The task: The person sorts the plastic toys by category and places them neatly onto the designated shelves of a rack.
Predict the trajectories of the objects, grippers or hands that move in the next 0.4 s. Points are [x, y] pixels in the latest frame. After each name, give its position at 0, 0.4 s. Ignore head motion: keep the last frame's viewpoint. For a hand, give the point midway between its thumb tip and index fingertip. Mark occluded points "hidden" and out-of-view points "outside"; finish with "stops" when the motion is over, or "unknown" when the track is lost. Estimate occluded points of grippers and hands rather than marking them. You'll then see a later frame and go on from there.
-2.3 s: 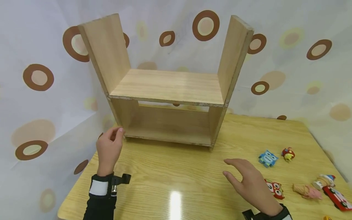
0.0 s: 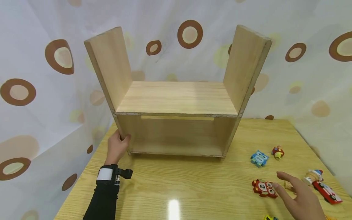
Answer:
wooden shelf rack: [177, 114] [195, 119]
left hand: [135, 132] [147, 136]

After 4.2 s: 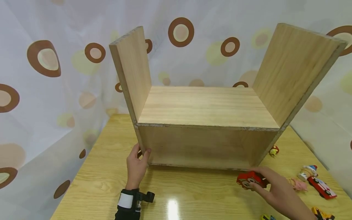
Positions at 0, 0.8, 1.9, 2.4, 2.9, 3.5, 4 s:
red owl toy: [251, 180] [203, 155] [162, 151] [158, 152] stops
right hand: [248, 174] [203, 150] [164, 145] [160, 147] [160, 148] [181, 155] [254, 157]

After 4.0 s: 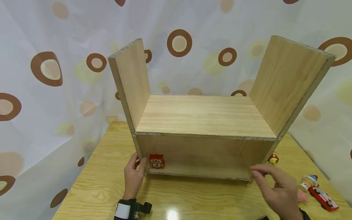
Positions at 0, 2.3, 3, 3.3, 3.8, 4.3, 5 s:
blue owl toy: hidden hidden [273, 161] [281, 156] [312, 150] [278, 155] [203, 159]
right hand: [252, 166] [259, 162] [267, 157] [279, 151] [311, 142] [276, 150] [203, 154]

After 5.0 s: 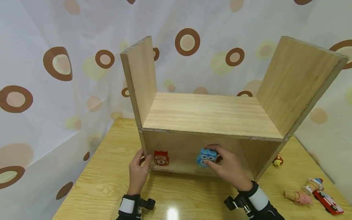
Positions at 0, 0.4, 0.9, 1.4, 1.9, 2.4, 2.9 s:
blue owl toy: [207, 158] [189, 154] [179, 156] [177, 158] stops
right hand: [207, 153] [189, 150] [181, 152] [178, 154] [179, 154] [201, 150] [265, 166]

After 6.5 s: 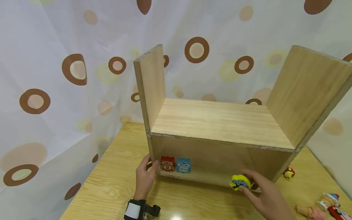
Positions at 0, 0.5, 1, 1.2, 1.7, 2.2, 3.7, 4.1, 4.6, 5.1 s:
yellow and blue tree toy: [240, 182] [231, 168] [226, 163] [221, 161] [210, 161] [203, 163] [198, 168] stops
right hand: [241, 177] [233, 164] [227, 158] [223, 156] [212, 157] [205, 158] [201, 164] [204, 163] [217, 163] [245, 172]

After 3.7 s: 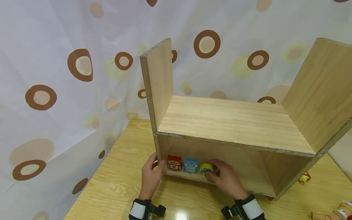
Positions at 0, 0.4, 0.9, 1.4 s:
right hand: [209, 165] [212, 164] [226, 165] [257, 177]

